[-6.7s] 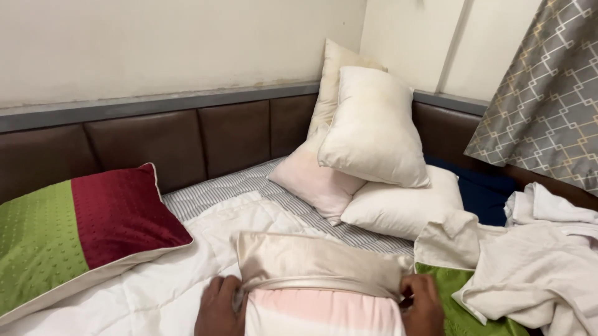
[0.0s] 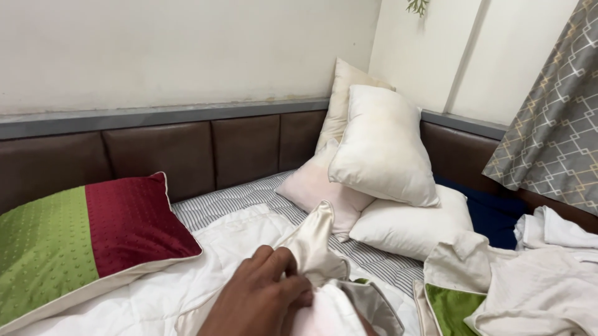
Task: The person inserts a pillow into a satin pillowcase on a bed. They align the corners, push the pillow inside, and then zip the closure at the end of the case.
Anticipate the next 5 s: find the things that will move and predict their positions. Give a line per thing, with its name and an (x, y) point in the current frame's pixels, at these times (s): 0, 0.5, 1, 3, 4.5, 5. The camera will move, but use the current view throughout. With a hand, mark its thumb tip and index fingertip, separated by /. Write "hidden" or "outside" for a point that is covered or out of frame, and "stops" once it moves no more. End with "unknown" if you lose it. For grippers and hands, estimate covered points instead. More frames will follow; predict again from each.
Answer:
cream satin pillowcase with red and green front: (313, 250) (297, 259) (308, 274) (318, 273) (296, 281) (309, 276)
white pillow with pink band: (327, 315) (323, 321) (320, 325) (333, 321) (313, 318) (314, 318)
left hand: (306, 301)/(308, 288) (299, 312)/(298, 308) (280, 293)/(278, 291) (263, 317)/(265, 304) (255, 304)/(255, 296) (241, 324)/(246, 295)

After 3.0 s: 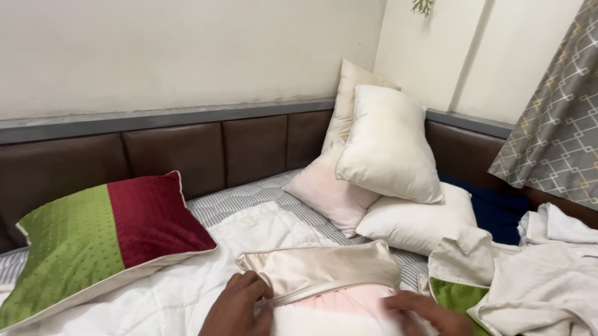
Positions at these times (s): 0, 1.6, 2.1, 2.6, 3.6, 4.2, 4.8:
cream satin pillowcase with red and green front: (320, 269) (299, 277) (311, 272) (327, 251) (355, 280) (336, 262) (332, 260)
white pillow with pink band: (335, 315) (315, 312) (317, 313) (334, 304) outside (342, 321) (345, 318)
left hand: (267, 311)/(268, 299) (259, 299)/(259, 292) (246, 319)/(250, 291) (273, 297)/(263, 285) (310, 308)/(315, 297) (282, 294)/(277, 281) (274, 289)/(269, 278)

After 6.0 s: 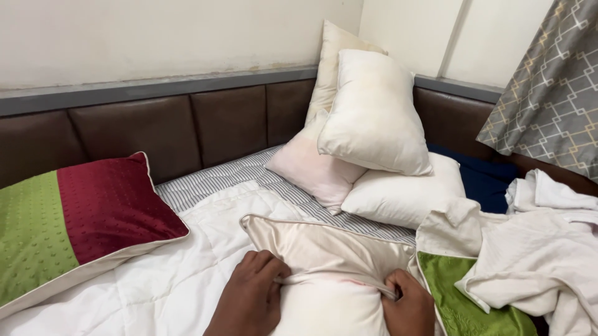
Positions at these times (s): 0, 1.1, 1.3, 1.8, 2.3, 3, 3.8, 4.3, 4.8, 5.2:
cream satin pillowcase with red and green front: (329, 252) (316, 247) (315, 248) (333, 244) (328, 247) (319, 254) (326, 241) (299, 221) (276, 234) (280, 232)
white pillow with pink band: (331, 308) (323, 304) (320, 305) (347, 308) (343, 306) (352, 308) (352, 302) (294, 292) (262, 293) (282, 293)
left hand: (274, 291)/(284, 280) (252, 293)/(252, 255) (255, 295)/(261, 268) (262, 292)/(252, 288) (279, 277)/(285, 270) (271, 296)/(278, 288) (299, 276)/(307, 255) (284, 258)/(289, 248) (316, 313)/(319, 300) (207, 280)/(207, 260)
right hand: (388, 292)/(393, 288) (392, 314)/(380, 274) (371, 309)/(371, 268) (401, 279)/(409, 269) (401, 273)/(398, 265) (308, 302)/(317, 272) (407, 301)/(401, 284) unknown

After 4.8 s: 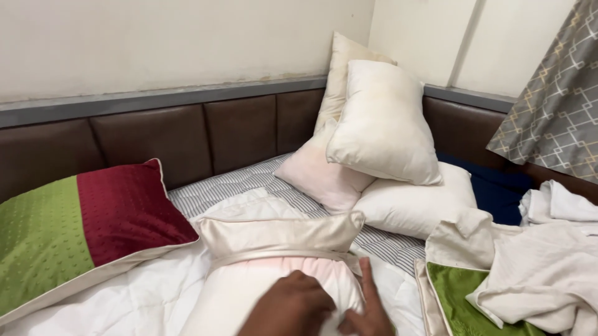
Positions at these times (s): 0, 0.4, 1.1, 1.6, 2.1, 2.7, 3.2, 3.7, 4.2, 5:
cream satin pillowcase with red and green front: (280, 238) (284, 237) (335, 248) (328, 263) (334, 262) (337, 273) (339, 268) (334, 268) (340, 268) (335, 253)
white pillow with pink band: (266, 297) (286, 298) (343, 308) (340, 319) (339, 322) (354, 332) (370, 325) (358, 321) (362, 319) (342, 312)
left hand: (319, 318)/(322, 305) (212, 284)/(212, 264) (268, 284)/(268, 268) (288, 310)/(285, 286) (292, 296)/(297, 280) (318, 327)/(321, 309) (318, 314)/(317, 295) (306, 304)/(308, 292) (303, 306)/(304, 292) (310, 285)/(314, 275)
right hand: (353, 312)/(363, 265) (374, 294)/(368, 285) (415, 283)/(410, 265) (376, 301)/(371, 267) (390, 292)/(389, 283) (393, 302)/(386, 283) (421, 295)/(412, 280) (394, 306)/(387, 285) (412, 293)/(413, 283) (366, 281)/(362, 272)

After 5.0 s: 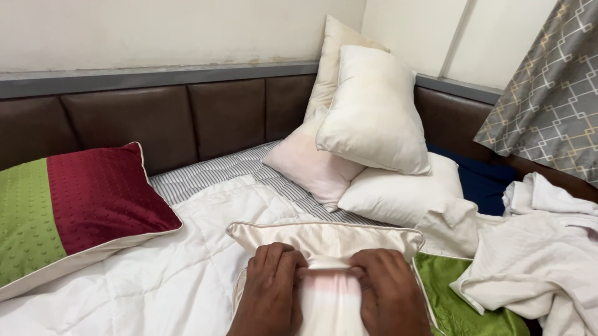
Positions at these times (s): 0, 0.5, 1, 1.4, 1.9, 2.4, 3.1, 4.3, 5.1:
cream satin pillowcase with red and green front: (325, 245) (328, 248) (331, 261) (318, 255) (322, 245) (317, 244) (321, 252) (326, 261) (316, 252)
white pillow with pink band: (330, 303) (331, 309) (366, 316) (343, 311) (347, 302) (340, 302) (316, 302) (332, 314) (320, 301)
left hand: (299, 276)/(303, 266) (307, 292)/(315, 273) (321, 302)/(315, 292) (304, 306)/(303, 280) (295, 299)/(301, 286) (293, 293)/(301, 267) (246, 285)/(261, 264) (290, 307)/(284, 293) (253, 294)/(251, 276)
right hand: (355, 273)/(352, 263) (357, 284)/(358, 266) (410, 302)/(404, 275) (378, 305)/(380, 280) (393, 283)/(398, 267) (375, 288)/(367, 260) (388, 311)/(379, 282) (378, 296)/(383, 289) (376, 282)/(382, 278)

